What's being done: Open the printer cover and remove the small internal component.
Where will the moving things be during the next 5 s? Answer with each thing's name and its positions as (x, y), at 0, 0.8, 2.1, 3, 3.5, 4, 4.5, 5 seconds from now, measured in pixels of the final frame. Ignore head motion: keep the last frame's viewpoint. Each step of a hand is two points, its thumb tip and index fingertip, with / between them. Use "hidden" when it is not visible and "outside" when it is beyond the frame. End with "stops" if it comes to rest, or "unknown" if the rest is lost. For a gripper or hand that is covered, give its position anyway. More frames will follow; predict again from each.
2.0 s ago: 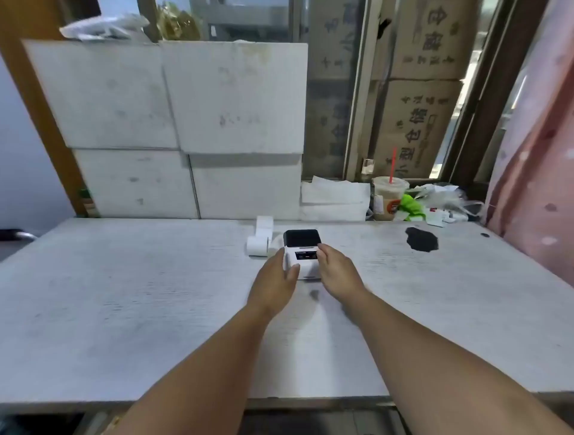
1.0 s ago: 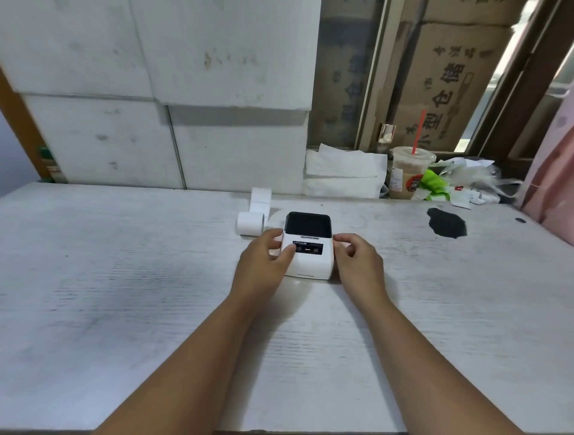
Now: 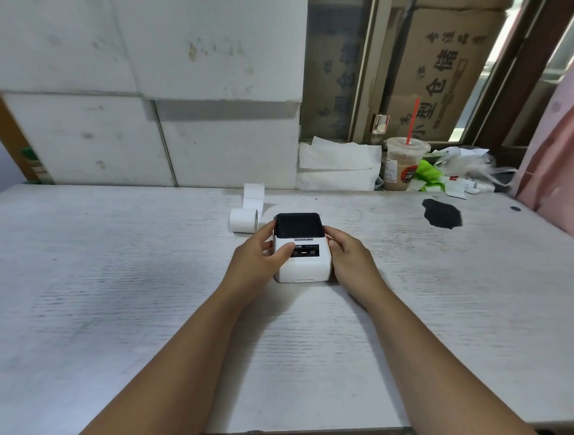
white label printer with black cover: (301, 248) (300, 247) (303, 248) (311, 254) (316, 254) (316, 260) stops
left hand: (291, 241)/(284, 213) (291, 244)/(284, 220) (295, 244)/(288, 210) (302, 251)/(294, 217) (310, 257)/(312, 243) (312, 261)/(311, 243) (310, 261)/(309, 244) (311, 260)/(307, 245)
right hand: (333, 239)/(318, 223) (323, 241)/(317, 231) (322, 239)/(321, 219) (322, 242)/(318, 209) (332, 236)/(316, 230) (313, 242)/(303, 249) (314, 242)/(309, 249) (311, 220)/(311, 215)

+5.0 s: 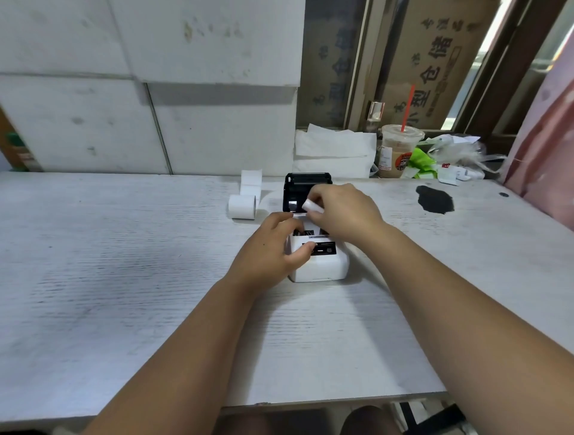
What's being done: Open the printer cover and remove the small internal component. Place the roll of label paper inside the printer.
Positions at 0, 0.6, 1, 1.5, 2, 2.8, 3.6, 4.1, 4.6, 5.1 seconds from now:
white label printer with black cover: (317, 242) (322, 240) (325, 239) (346, 241) stops
roll of white label paper: (241, 206) (241, 206) (241, 206) (241, 206) (255, 206) (333, 191) (323, 201) (323, 206) (319, 208) (335, 212)
small white roll core: (313, 207) (350, 227) (349, 232) (349, 230) (349, 230) hidden hidden hidden hidden hidden
left hand: (311, 243)/(307, 230) (309, 240)/(305, 206) (308, 240)/(304, 206) (258, 208)/(222, 195) (257, 208)/(247, 192) (341, 204)/(332, 173) (333, 221)/(331, 190) (340, 216)/(333, 179) (331, 220)/(314, 173) (333, 224)/(334, 195)
right hand: (311, 204)/(310, 201) (352, 229)/(344, 221) (358, 236)/(343, 222) (362, 226)/(353, 208) (359, 223)/(348, 210) (355, 191)/(335, 200) (322, 212)/(326, 190) (333, 204)/(334, 191) (331, 210)/(333, 205) (344, 199)/(344, 197)

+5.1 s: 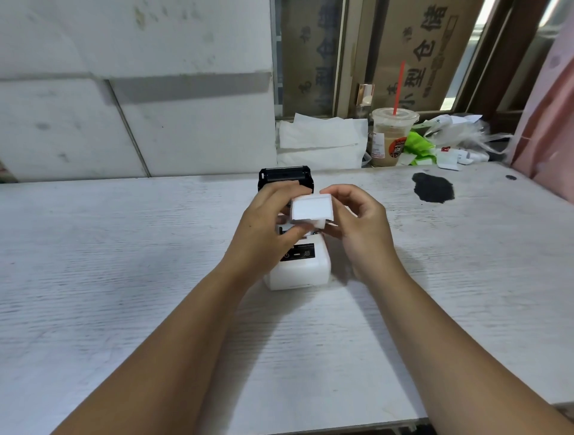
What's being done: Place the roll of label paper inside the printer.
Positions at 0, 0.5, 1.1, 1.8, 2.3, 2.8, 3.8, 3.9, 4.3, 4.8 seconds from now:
white label printer with black cover: (297, 246) (297, 246) (284, 249) (294, 248) (294, 245) (296, 245) (295, 240) (293, 240) (296, 244) (305, 247)
roll of white label paper: (311, 210) (306, 206) (278, 191) (290, 209) (291, 214) (293, 220) (299, 221) (298, 222) (301, 226) (305, 229)
left hand: (311, 224)/(311, 191) (311, 218)/(310, 189) (286, 198)/(281, 176) (298, 219)/(296, 201) (298, 225)/(296, 203) (298, 226)/(296, 210) (283, 216)/(299, 205) (283, 216)/(300, 208) (293, 217)/(302, 217) (296, 232)/(294, 233)
right hand: (322, 194)/(319, 193) (315, 200)/(311, 183) (290, 230)/(287, 237) (304, 227)/(310, 230) (314, 219)/(306, 217) (320, 215)/(306, 217) (326, 221)/(314, 221) (323, 221)/(313, 221) (325, 220)/(325, 183) (325, 227)/(321, 173)

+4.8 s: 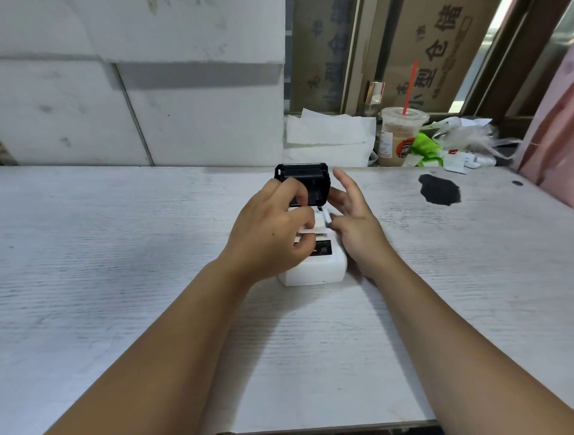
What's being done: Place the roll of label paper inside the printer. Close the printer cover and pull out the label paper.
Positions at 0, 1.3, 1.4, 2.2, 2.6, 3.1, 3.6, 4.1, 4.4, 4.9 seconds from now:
white label printer with black cover: (316, 242) (314, 242) (316, 242) (318, 242) (312, 240) (297, 233) (292, 228) (292, 223) stops
roll of white label paper: (317, 224) (313, 232) (311, 231) (298, 217) (291, 210) stops
left hand: (303, 227)/(301, 229) (317, 231)/(319, 223) (318, 227)/(318, 226) (301, 225)/(307, 223) (318, 229)/(312, 200) (294, 228)/(284, 198) (280, 221)/(268, 186) (282, 222)/(274, 183) (279, 222)/(285, 184) (284, 219)/(275, 181)
right hand: (331, 224)/(330, 169) (318, 209)/(313, 198) (316, 208)/(311, 196) (316, 213)/(310, 194) (319, 214)/(310, 197) (310, 206)/(315, 196) (301, 229)/(299, 184) (305, 226)/(300, 191) stops

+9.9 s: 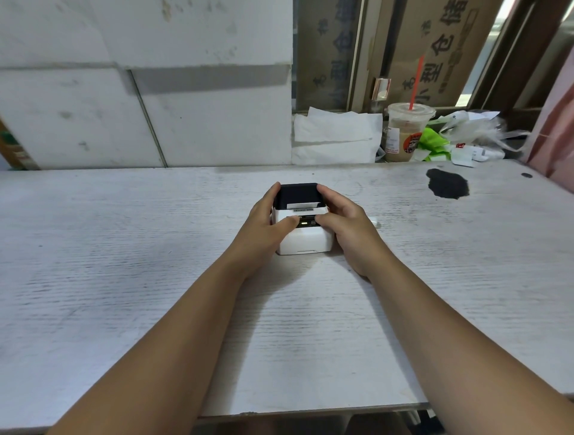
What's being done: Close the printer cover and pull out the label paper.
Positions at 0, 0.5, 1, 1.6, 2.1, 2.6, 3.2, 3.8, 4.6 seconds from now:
left hand: (294, 214)/(285, 179) (294, 217)/(294, 182) (294, 217)/(289, 184) (291, 212)/(296, 185) (291, 213)/(296, 186) (293, 211)/(295, 183) (294, 212)/(294, 184) (294, 211)/(294, 183) (294, 209)/(300, 188)
right hand: (317, 220)/(315, 186) (313, 219)/(313, 186) (313, 220)/(314, 186) (309, 219)/(312, 188) (312, 221)/(313, 188) (309, 220)/(313, 187) (310, 220)/(314, 187) (304, 214)/(310, 184) (306, 217)/(312, 187)

